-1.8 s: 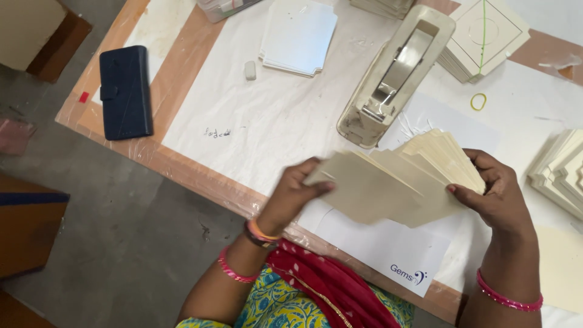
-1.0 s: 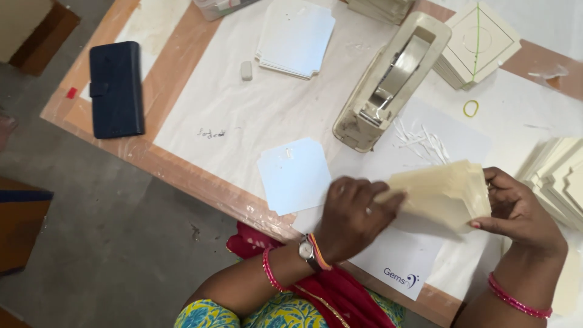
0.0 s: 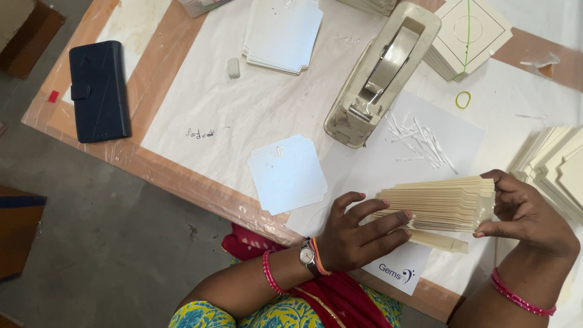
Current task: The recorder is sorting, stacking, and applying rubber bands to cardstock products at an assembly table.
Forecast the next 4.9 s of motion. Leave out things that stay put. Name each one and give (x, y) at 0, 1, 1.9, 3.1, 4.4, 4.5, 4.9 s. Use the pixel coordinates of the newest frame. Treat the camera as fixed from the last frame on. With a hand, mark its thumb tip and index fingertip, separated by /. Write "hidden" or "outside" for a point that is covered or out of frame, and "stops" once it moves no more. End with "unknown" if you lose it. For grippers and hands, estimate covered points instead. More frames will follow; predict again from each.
thick stack of cream die-cut cards: (435, 208) (436, 220) (434, 222) (442, 211) (416, 201) (417, 199) (415, 191)
left hand: (395, 238)/(405, 233) (399, 246)/(407, 247) (397, 248)/(410, 248) (455, 276)/(478, 273) (398, 228)/(389, 147) (394, 226)/(390, 156) (396, 226)/(381, 151)
right hand: (479, 231)/(470, 187) (483, 228)/(468, 195) (481, 231)/(467, 194) (473, 221)/(460, 181) (449, 232)/(431, 178) (493, 235)/(466, 172) (459, 224)/(468, 182)

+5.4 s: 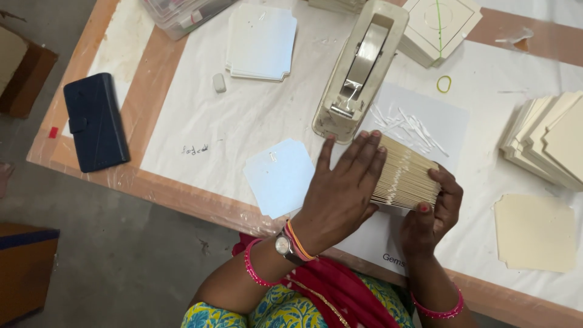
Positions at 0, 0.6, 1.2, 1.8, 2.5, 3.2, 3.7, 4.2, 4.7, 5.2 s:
thick stack of cream die-cut cards: (404, 175) (389, 171) (394, 171) (397, 178) (409, 184) (412, 177) (401, 174) stops
single pale glossy die-cut card: (280, 178) (287, 183) (295, 193) hidden hidden hidden hidden hidden hidden hidden
left hand: (378, 213)/(384, 150) (292, 196)/(269, 136) (276, 197)/(280, 181) (389, 214)/(369, 160) (393, 205)/(387, 140) (395, 205)/(407, 178) (377, 214)/(385, 189) (384, 214)/(390, 193) (382, 214)/(386, 196) (382, 210)/(391, 193)
right hand: (426, 204)/(437, 175) (399, 197)/(435, 174) (390, 200)/(434, 173) (422, 229)/(429, 175) (394, 202)/(449, 182) (412, 217)/(413, 152) (406, 211)/(406, 152) stops

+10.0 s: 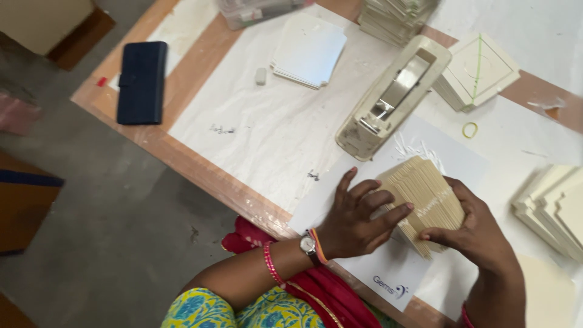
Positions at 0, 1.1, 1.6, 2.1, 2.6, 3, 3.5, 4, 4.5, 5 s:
thick stack of cream die-cut cards: (420, 202) (432, 214) (430, 212) (422, 206) (418, 202) (416, 200) (418, 202) (424, 206) (426, 212) (420, 211)
left hand: (393, 228)/(411, 207) (391, 232)/(407, 221) (396, 231)/(420, 210) (393, 223)/(414, 202) (389, 223)/(410, 200) (382, 221)/(394, 206) (382, 225)/(401, 203) (389, 230)/(414, 206) (393, 234)/(413, 216) (388, 233)/(403, 215)
right hand: (422, 236)/(430, 184) (426, 241)/(431, 188) (419, 243)/(433, 188) (416, 241)/(425, 188) (419, 230)/(427, 183) (422, 221)/(428, 181) (419, 225)/(427, 179) (420, 237)/(420, 185) stops

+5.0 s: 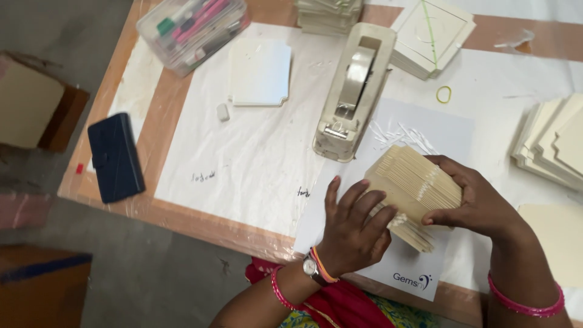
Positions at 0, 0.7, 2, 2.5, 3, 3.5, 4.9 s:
left hand: (386, 227)/(394, 206) (384, 222)/(392, 200) (384, 222)/(395, 194) (381, 223)/(389, 203) (385, 224)/(403, 192) (386, 223)/(398, 199) (382, 217)/(388, 193)
right hand: (424, 221)/(418, 167) (425, 211)/(417, 160) (422, 206)/(415, 160) (423, 210)/(418, 159) (422, 211)/(416, 161) (422, 209)/(416, 159) (423, 206)/(417, 158)

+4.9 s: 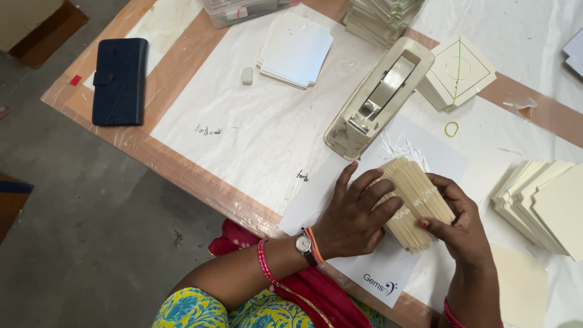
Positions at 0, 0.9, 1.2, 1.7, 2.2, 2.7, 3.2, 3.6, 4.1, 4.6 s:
left hand: (382, 221)/(401, 198) (384, 221)/(407, 191) (383, 220)/(400, 197) (383, 219)/(405, 194) (381, 219)/(407, 190) (381, 219)/(408, 188) (383, 215)/(408, 186) (380, 216)/(408, 185) (383, 218)/(411, 187) (378, 217)/(402, 192)
right hand: (421, 221)/(424, 179) (424, 211)/(420, 184) stops

